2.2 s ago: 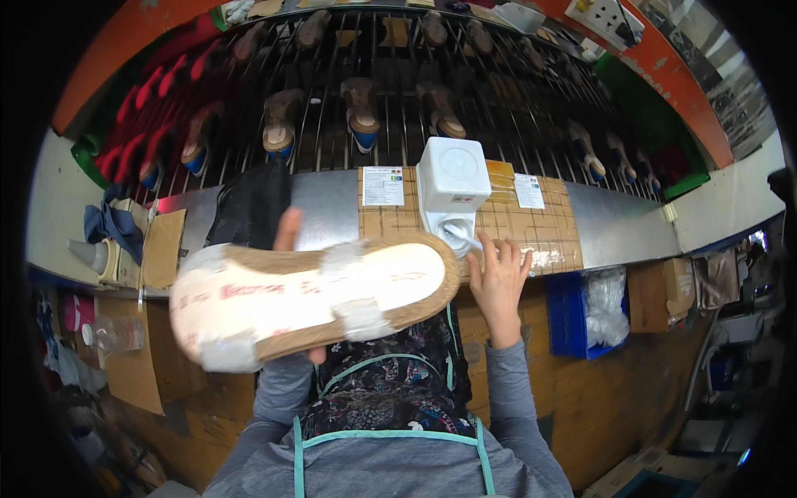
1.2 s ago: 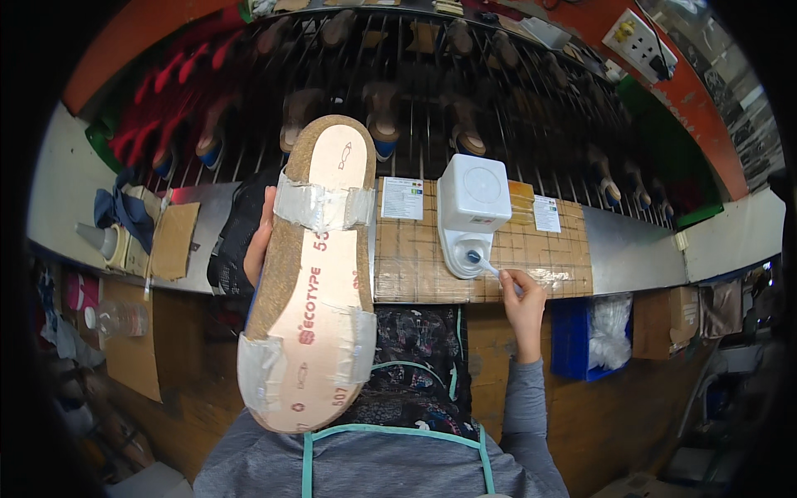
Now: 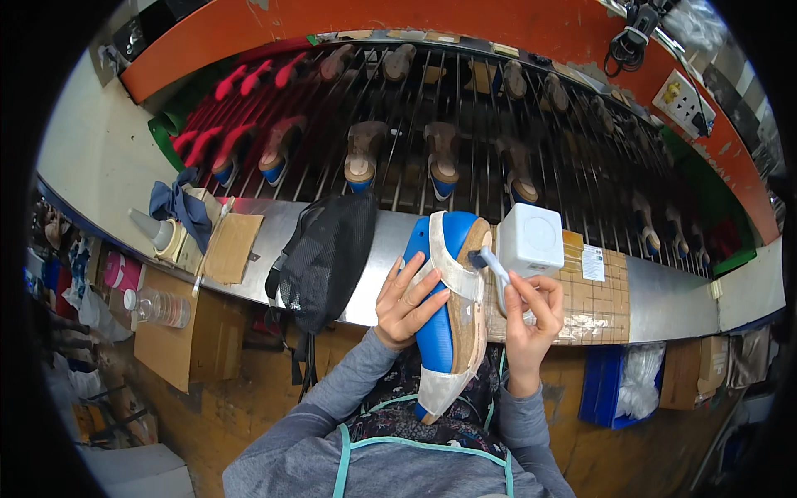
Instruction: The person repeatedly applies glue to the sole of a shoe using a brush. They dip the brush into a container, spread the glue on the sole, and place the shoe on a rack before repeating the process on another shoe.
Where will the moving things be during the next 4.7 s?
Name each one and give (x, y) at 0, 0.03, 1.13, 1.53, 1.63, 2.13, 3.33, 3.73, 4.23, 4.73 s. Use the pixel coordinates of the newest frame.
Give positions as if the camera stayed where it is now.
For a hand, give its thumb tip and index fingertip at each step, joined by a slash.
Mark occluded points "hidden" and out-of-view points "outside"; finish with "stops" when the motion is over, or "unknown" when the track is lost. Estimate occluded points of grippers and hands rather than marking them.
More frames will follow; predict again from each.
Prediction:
cork-edged sandal on a blue shoe last: (451, 311) (451, 310) (456, 312) (453, 313) (452, 313) (434, 307) (424, 299) (425, 292) (439, 283) (434, 270)
white glue brush with dark bristles: (496, 266) (497, 263) (509, 273) (501, 290) (500, 292) (483, 332) (466, 310) (467, 329) (487, 315) (487, 282)
left hand: (444, 307)/(447, 292) (445, 307)/(447, 291) (447, 301)/(451, 286) (447, 301)/(457, 288) (446, 301)/(457, 287) (432, 298)/(436, 284) (420, 287)/(425, 273) (420, 278)/(419, 258) (439, 271)/(427, 246) (431, 257)/(411, 233)
right hand: (504, 294)/(511, 277) (505, 289)/(513, 271) (523, 287)/(529, 272) (523, 300)/(522, 283) (524, 303)/(522, 287) (496, 332)/(498, 315) (486, 324)/(486, 308) (481, 344)/(486, 328) (501, 319)/(508, 303) (498, 302)/(496, 289)

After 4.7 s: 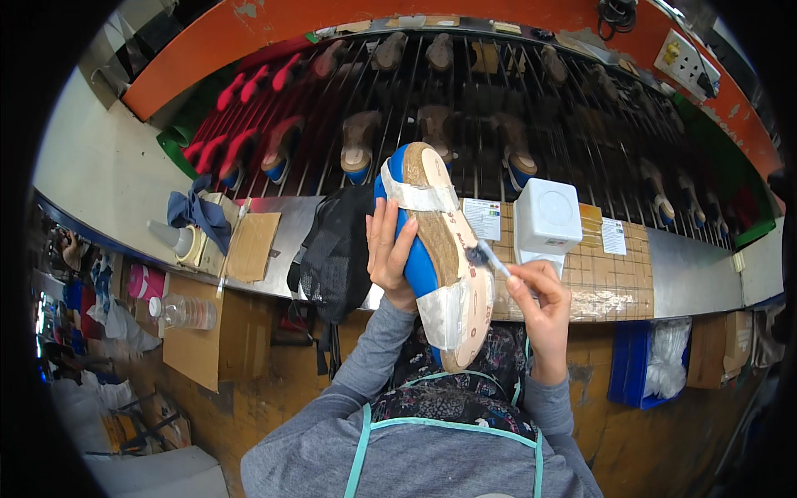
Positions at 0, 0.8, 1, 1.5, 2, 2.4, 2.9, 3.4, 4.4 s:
cork-edged sandal on a blue shoe last: (441, 254) (433, 247) (431, 246) (437, 244) (434, 246) (432, 244) (458, 249) (478, 266) (469, 303)
white glue brush with dark bristles: (496, 263) (487, 272) (486, 285) (502, 289) (494, 307) (490, 277) (500, 271) (510, 259) (516, 287)
left hand: (437, 241)/(414, 219) (431, 234)/(415, 207) (429, 231)/(414, 203) (437, 231)/(416, 194) (425, 243)/(414, 207) (423, 243)/(413, 206) (445, 266)/(440, 221) (470, 328)/(474, 274) (455, 365)/(491, 322)
right hand: (509, 283)/(506, 269) (503, 290)/(507, 272) (503, 301)/(506, 284) (509, 302)/(513, 287) (505, 323)/(507, 308) (505, 296)/(508, 281) (512, 285)/(513, 270) (519, 269)/(519, 256) (526, 294)/(527, 282)

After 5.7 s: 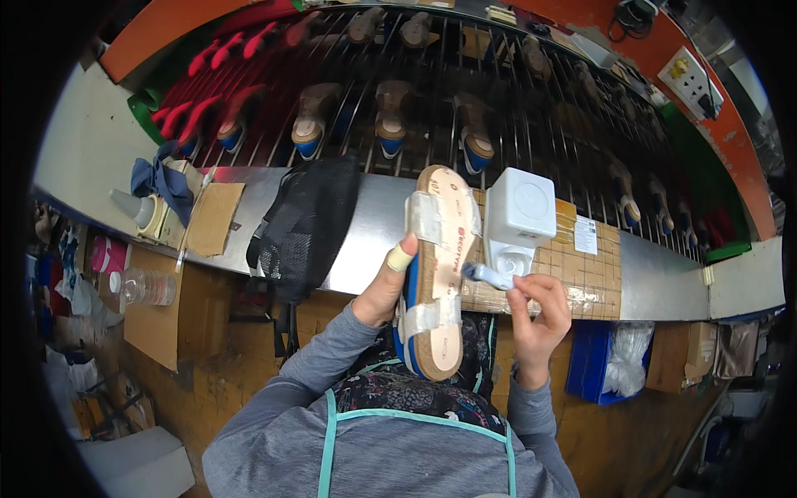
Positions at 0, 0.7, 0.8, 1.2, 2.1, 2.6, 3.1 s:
cork-edged sandal on a blue shoe last: (436, 270) (423, 280) (422, 279) (426, 277) (416, 278) (412, 267) (411, 251)
white glue brush with dark bristles: (493, 278) (460, 222) (458, 232) (465, 271) (460, 259) (448, 283) (446, 306)
left hand: (406, 232)/(444, 231) (414, 274)/(427, 253) (413, 273)/(428, 252) (410, 251)/(437, 250) (404, 248)/(431, 250) (395, 231)/(423, 232) (393, 207)/(422, 206)
right hand: (507, 289)/(514, 280) (478, 242)/(485, 231) (478, 246)/(484, 234) (483, 276)/(487, 262) (481, 279)/(490, 266) (468, 295)/(474, 283) (469, 312)/(475, 300)

